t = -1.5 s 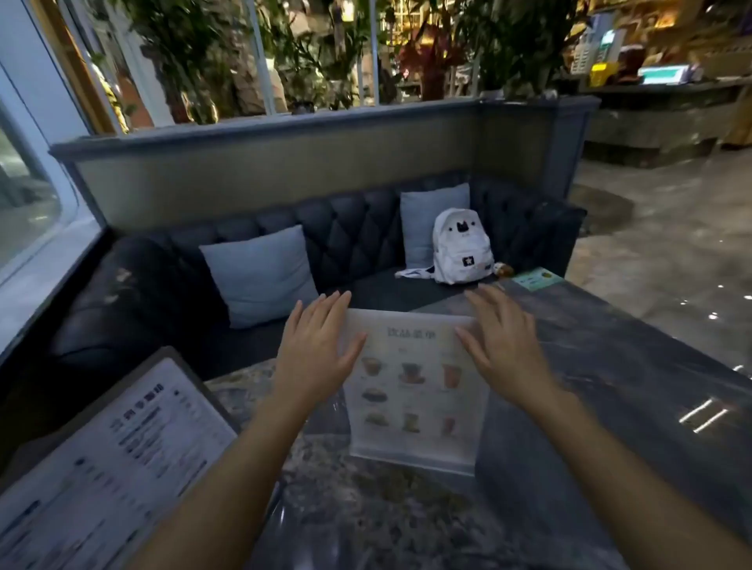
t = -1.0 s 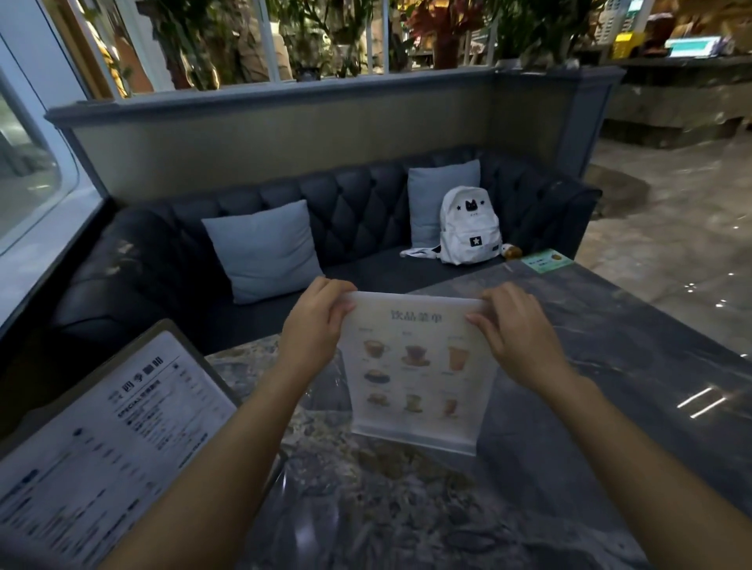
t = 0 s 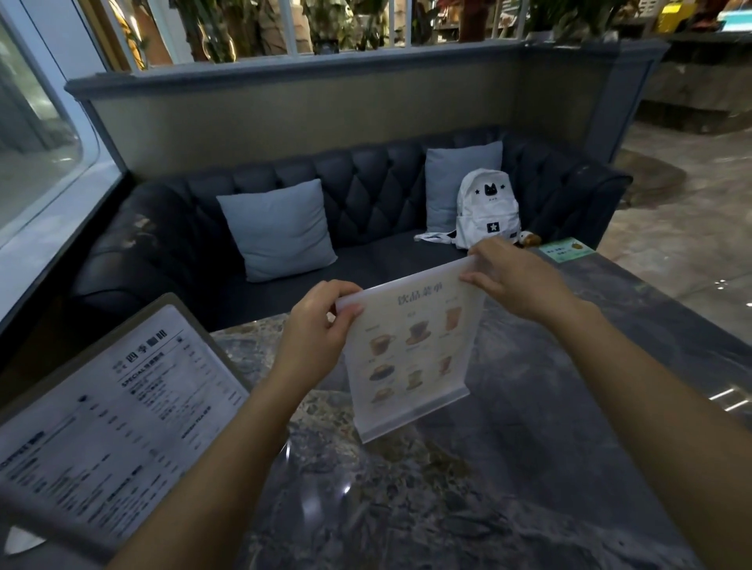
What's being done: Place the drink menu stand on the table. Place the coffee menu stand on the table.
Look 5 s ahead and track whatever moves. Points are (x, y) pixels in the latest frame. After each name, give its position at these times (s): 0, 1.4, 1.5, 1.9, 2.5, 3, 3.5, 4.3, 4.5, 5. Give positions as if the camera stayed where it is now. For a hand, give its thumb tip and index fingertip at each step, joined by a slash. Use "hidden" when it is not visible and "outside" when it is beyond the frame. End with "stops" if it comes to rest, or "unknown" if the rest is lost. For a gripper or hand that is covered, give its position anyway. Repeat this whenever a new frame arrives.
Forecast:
framed coffee menu stand: (123, 429) (123, 429) (123, 473) (126, 465) (129, 449) (129, 443) (151, 434) (158, 427) (156, 430) (43, 475)
left hand: (357, 303)/(362, 294) (27, 409)/outside (40, 413)/(4, 380) (16, 407)/(8, 403) (25, 365)/(34, 369) (22, 370)/(5, 352) (34, 468)/(66, 461) (71, 480)/(84, 481) (67, 487)/(79, 491) outside
right hand: (461, 275)/(470, 257) (123, 357)/(116, 301) (130, 356)/(127, 302) (136, 329)/(135, 307) (171, 308)/(170, 303) (191, 320)/(197, 285) (244, 391)/(251, 359) (261, 409)/(254, 414) (264, 410)/(257, 416) (194, 419)/(184, 430)

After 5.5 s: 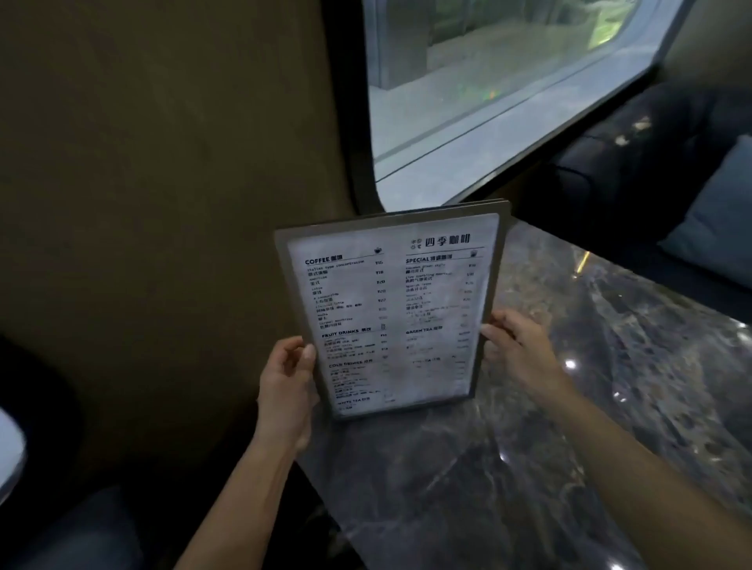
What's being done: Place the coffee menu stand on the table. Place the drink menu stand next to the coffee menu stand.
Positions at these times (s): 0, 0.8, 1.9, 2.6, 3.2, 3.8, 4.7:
framed coffee menu stand: (398, 311) (302, 326) (291, 319) (279, 309) (300, 316) stops
left hand: (308, 346)/(314, 341) (241, 386)/(249, 382) (233, 389)/(242, 378) (228, 380)/(237, 369) (327, 356)/(295, 322) outside outside
right hand: (481, 325)/(473, 325) (388, 309)/(382, 307) (383, 332)/(384, 347) (370, 323)/(373, 343) (401, 331)/(422, 302) outside outside

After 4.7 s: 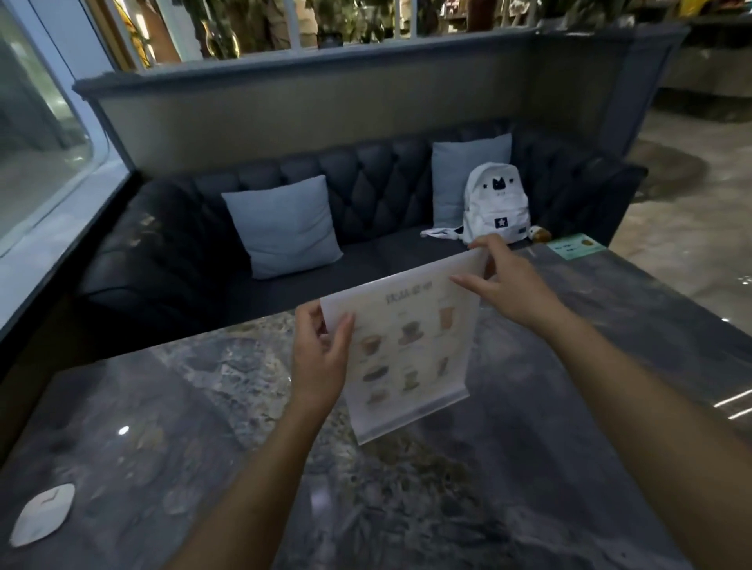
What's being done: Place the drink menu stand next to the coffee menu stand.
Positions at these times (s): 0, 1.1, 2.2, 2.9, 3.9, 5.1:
clear acrylic drink menu stand: (407, 346) (6, 463) outside outside outside outside
left hand: (349, 312)/(338, 305) outside outside outside outside outside
right hand: (450, 273)/(466, 249) (68, 339)/(93, 308) (102, 515)/(137, 454) (34, 515)/(66, 497) outside/(24, 481) outside

